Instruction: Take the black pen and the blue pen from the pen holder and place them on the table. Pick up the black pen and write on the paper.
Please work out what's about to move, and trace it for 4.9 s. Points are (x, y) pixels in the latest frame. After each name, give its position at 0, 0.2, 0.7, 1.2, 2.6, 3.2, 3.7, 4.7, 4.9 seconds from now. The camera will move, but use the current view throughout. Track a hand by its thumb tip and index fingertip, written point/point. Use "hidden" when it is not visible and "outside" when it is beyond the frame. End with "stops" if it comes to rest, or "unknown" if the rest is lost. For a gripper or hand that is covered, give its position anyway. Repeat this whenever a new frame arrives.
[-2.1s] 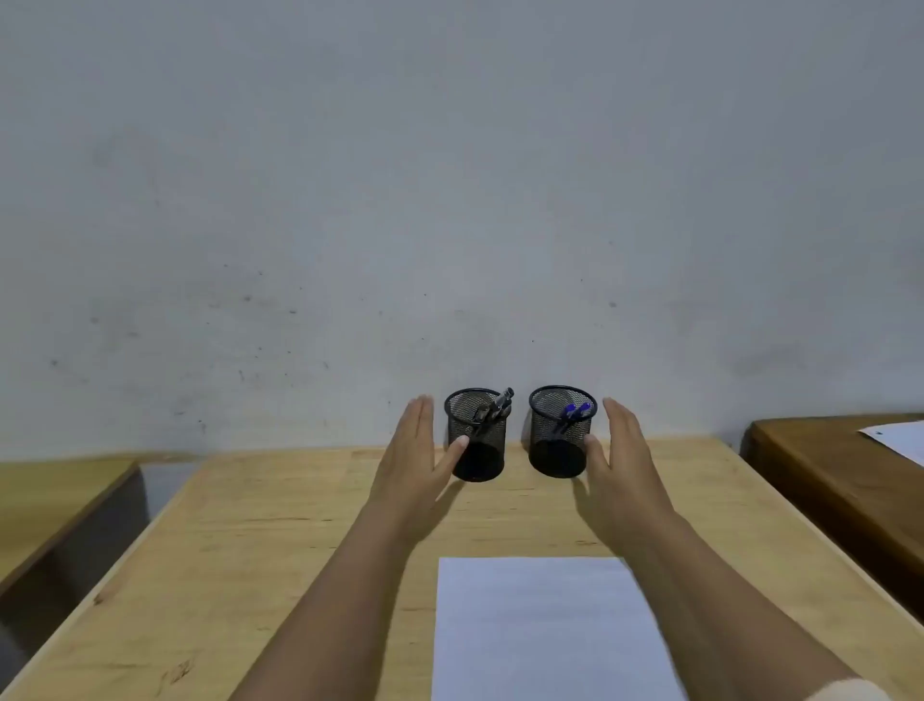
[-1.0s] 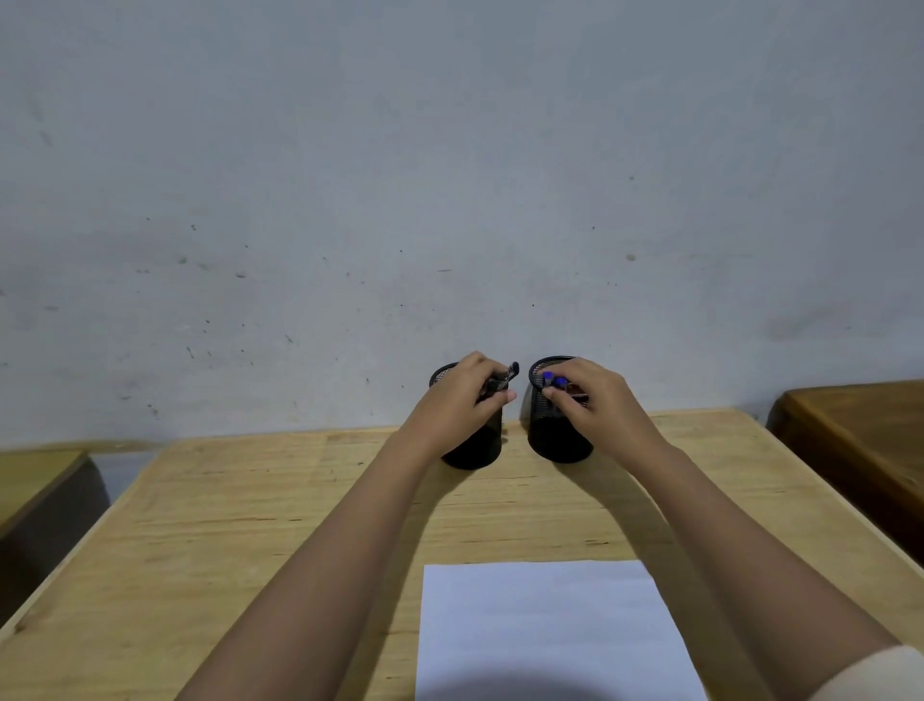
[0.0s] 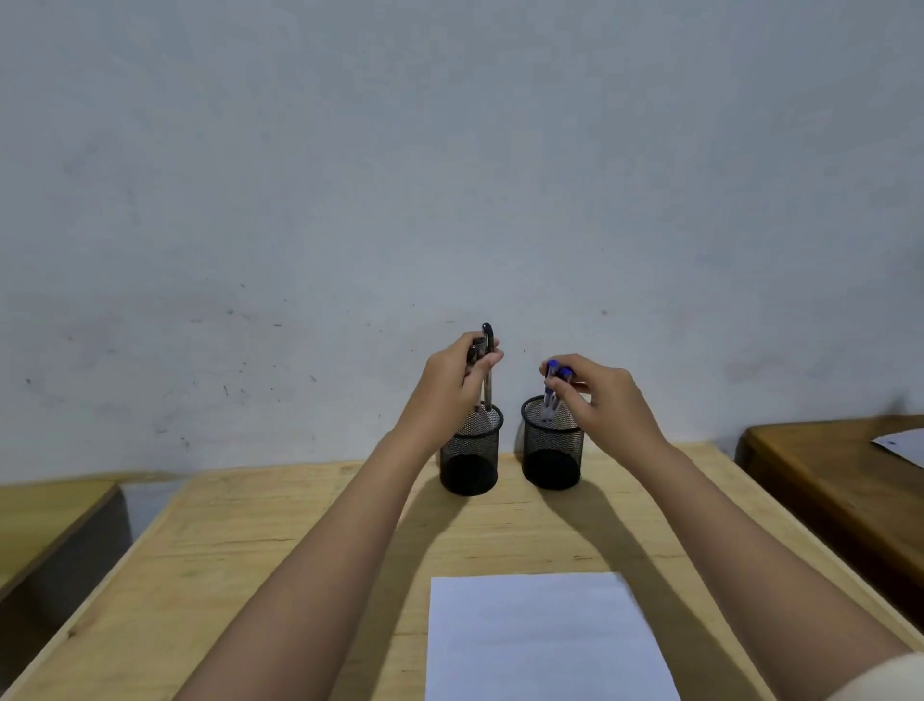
bunch of black pens: (482, 373) (479, 388) (450, 518) (425, 520) (409, 539) stops
pair of blue pens: (556, 390) (566, 398) (579, 524) (596, 519) stops
black pen: hidden hidden hidden hidden (470, 506) (480, 530) (633, 480) (536, 535) (510, 530)
clear pen cap with black clip: hidden hidden hidden hidden hidden (401, 541) (233, 560) (360, 588) (360, 588)
left hand: (495, 350)/(496, 344) (493, 363)/(494, 353) (467, 518)/(475, 508) (486, 539)/(483, 509) (347, 576)/(333, 551) (392, 542)/(399, 532) (219, 563)/(227, 549) (457, 669)/(452, 602) (458, 668)/(447, 596)
right hand: (551, 383)/(543, 371) (566, 385)/(556, 372) (565, 527)/(551, 524) (545, 523)/(539, 499) (422, 522)/(432, 518) (432, 543)/(435, 520) (584, 474)/(598, 462) (470, 545)/(478, 541) (450, 542)/(462, 538)

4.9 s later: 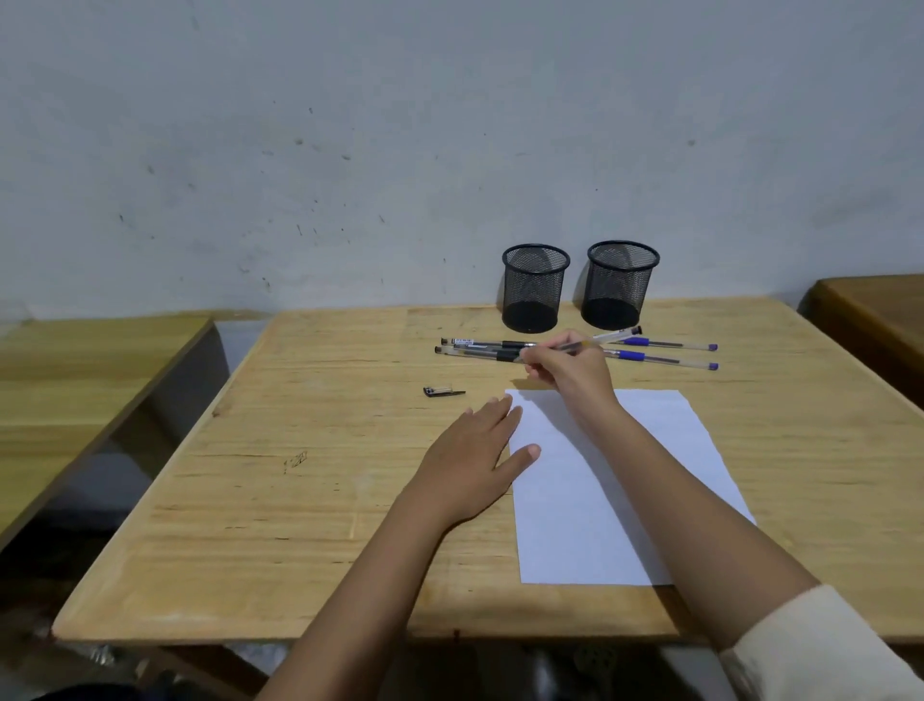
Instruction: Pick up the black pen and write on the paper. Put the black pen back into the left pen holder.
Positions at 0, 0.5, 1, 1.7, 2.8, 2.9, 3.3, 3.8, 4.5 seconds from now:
black pen: (582, 344) (560, 354) (549, 354) (553, 354) (554, 352) (555, 351) (558, 348) (605, 338) (595, 351)
clear pen cap with black clip: (443, 392) (443, 392) (443, 392) (443, 392) (443, 392) (443, 392) (443, 392) (446, 390) (529, 361)
left hand: (535, 443)/(520, 399) (536, 449)/(520, 397) (536, 449)/(520, 399) (538, 449)/(520, 399) (538, 448)/(520, 398) (536, 448)/(518, 398) (538, 448)/(522, 398) (444, 382)/(439, 387) (525, 374)/(523, 360)
right hand: (524, 355)/(537, 350) (518, 378)/(542, 370) (510, 377)/(536, 371) (517, 381)/(542, 370) (518, 374)/(540, 366) (519, 377)/(545, 367) (523, 344)/(526, 338) (574, 342)/(571, 337) (562, 363)/(558, 349)

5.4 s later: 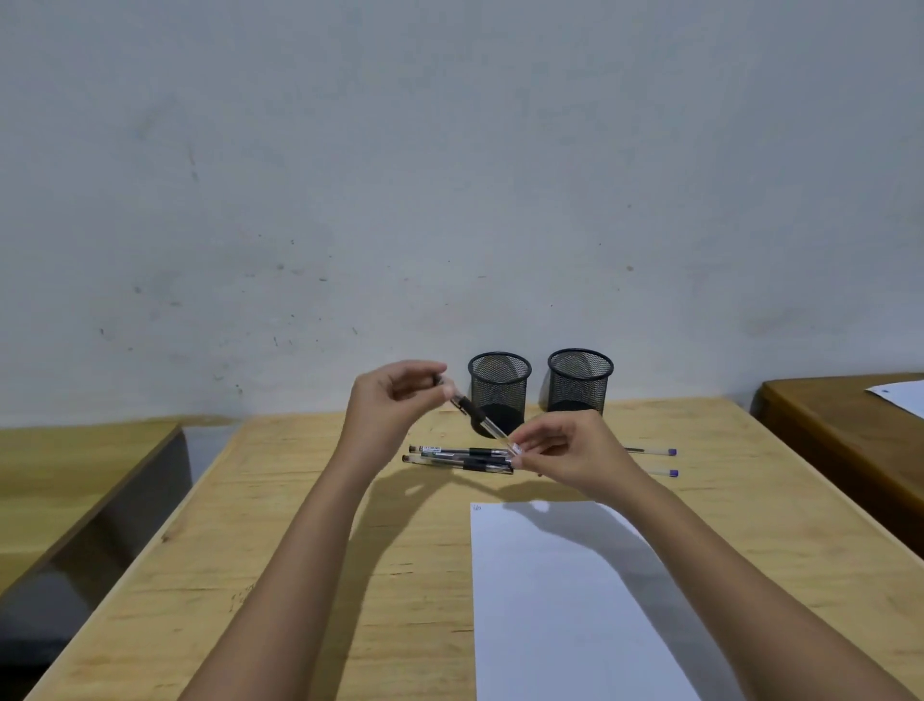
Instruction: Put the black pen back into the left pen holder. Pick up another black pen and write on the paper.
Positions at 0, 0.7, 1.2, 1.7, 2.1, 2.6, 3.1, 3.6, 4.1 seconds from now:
black pen: (478, 416) (550, 345) (520, 372) (515, 379) stops
black pen: hidden hidden hidden (473, 461) (453, 461) (470, 412) (493, 444) (485, 454) (568, 446)
clear pen cap with black clip: hidden hidden hidden hidden hidden hidden (432, 454) (422, 472) (373, 487)
left hand: (452, 390)/(448, 369) (500, 370)/(492, 368) (494, 378)/(491, 364) (438, 429)/(420, 412) (401, 500)/(376, 462) (399, 497)/(376, 468) (432, 462)/(436, 450) (416, 472)/(423, 462) (367, 493)/(374, 484)
right hand: (511, 466)/(508, 448) (530, 349)/(530, 347) (507, 363)/(512, 361) (519, 431)/(515, 415) (466, 456)/(462, 450) (461, 433)/(465, 427) (459, 460)/(460, 443) (453, 474)/(454, 455) (528, 448)/(535, 435)

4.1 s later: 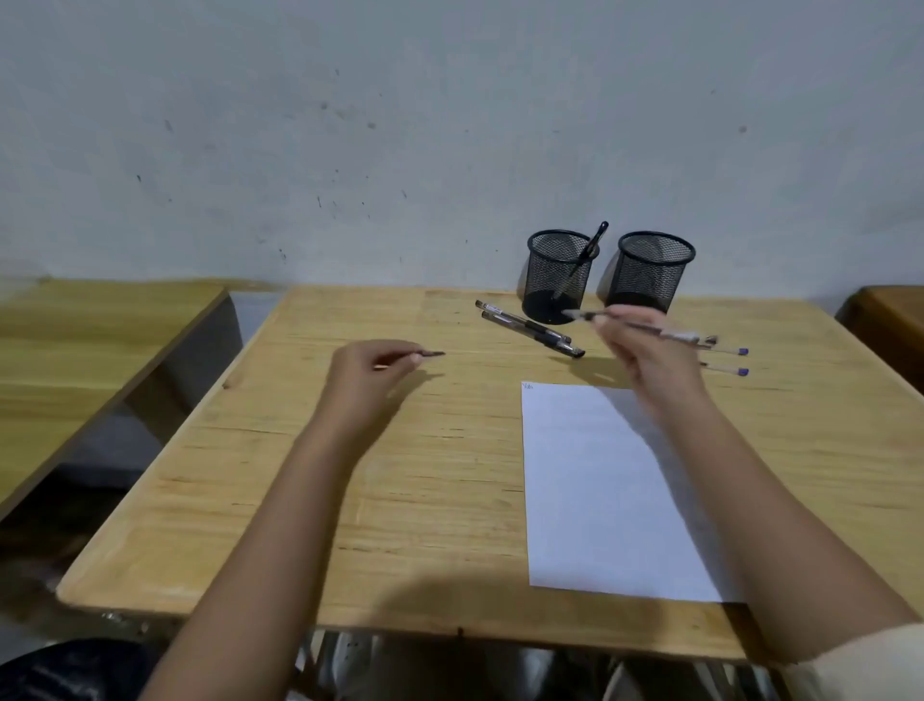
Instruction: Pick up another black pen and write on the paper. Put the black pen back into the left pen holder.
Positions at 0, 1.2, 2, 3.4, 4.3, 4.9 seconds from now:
black pen: (641, 328) (591, 349) (587, 347) (602, 347) (593, 347) (605, 346)
clear pen cap with black clip: (426, 354) (460, 364) (460, 364) (460, 364) (514, 354) (540, 344)
left hand: (419, 360)/(426, 352) (528, 415)/(519, 372) (527, 414)/(520, 372) (521, 402)/(517, 375) (519, 371)/(519, 350) (535, 349)/(534, 336)
right hand: (594, 328)/(603, 315) (542, 368)/(566, 362) (539, 371)/(561, 364) (549, 340)/(557, 336) (553, 350)/(554, 344) (566, 346)/(569, 336)

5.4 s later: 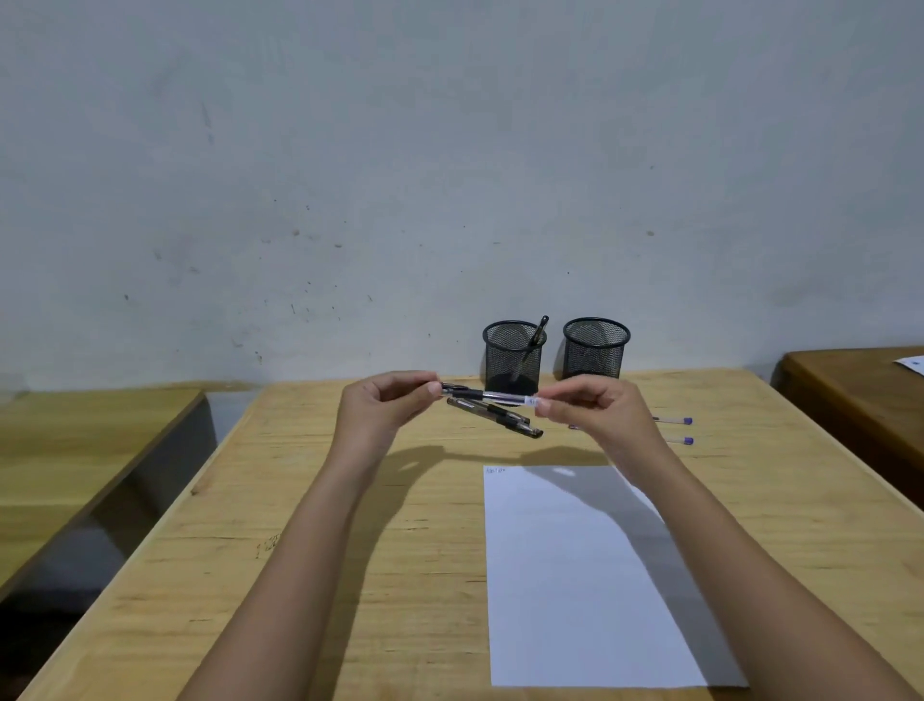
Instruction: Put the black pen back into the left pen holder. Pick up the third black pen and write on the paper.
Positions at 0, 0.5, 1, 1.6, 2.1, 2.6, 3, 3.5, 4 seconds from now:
black pen: (488, 396) (528, 321) (603, 314) (552, 304) (521, 341) (512, 350) stops
black pen: hidden hidden (504, 417) (504, 417) (504, 417) (504, 417) (488, 413) (495, 391) (518, 419)
left hand: (438, 388)/(438, 376) (496, 283)/(496, 272) (519, 353)/(497, 325) (521, 352)/(505, 322) (519, 353)/(505, 324) (494, 369)/(465, 347) (453, 452)/(424, 420) (450, 451)/(423, 422) (462, 431)/(467, 424)
right hand: (537, 409)/(540, 396) (509, 383)/(520, 372) (552, 326)/(560, 322) (531, 319)/(524, 323) (513, 332)/(516, 328) (551, 340)/(548, 335) (497, 417)/(492, 413) (495, 395)/(488, 390) (496, 428)/(504, 417)

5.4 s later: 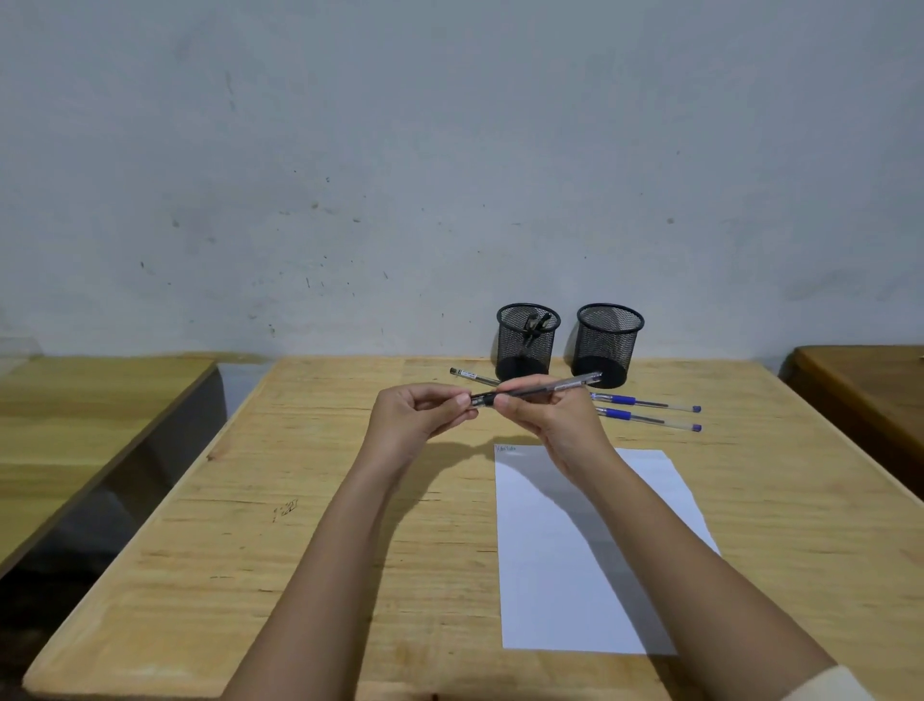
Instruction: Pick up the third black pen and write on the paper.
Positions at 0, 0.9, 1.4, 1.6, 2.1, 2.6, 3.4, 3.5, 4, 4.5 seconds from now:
black pen: (534, 389) (581, 410) (570, 406) (570, 418) (562, 409) (562, 409) (562, 411) (562, 411) (578, 420) (565, 415)
clear pen cap with black clip: (474, 400) (430, 431) (424, 424) stops
left hand: (456, 401)/(458, 394) (432, 432)/(430, 417) (511, 487)/(500, 440) stops
right hand: (504, 402)/(507, 392) (532, 411)/(534, 403) (516, 414)/(529, 410) (519, 427)/(536, 425) (521, 435)/(546, 427) (520, 430)/(545, 426) (522, 429)/(543, 428) (523, 429)/(545, 428) (524, 418)/(540, 417) (519, 416)/(522, 404)

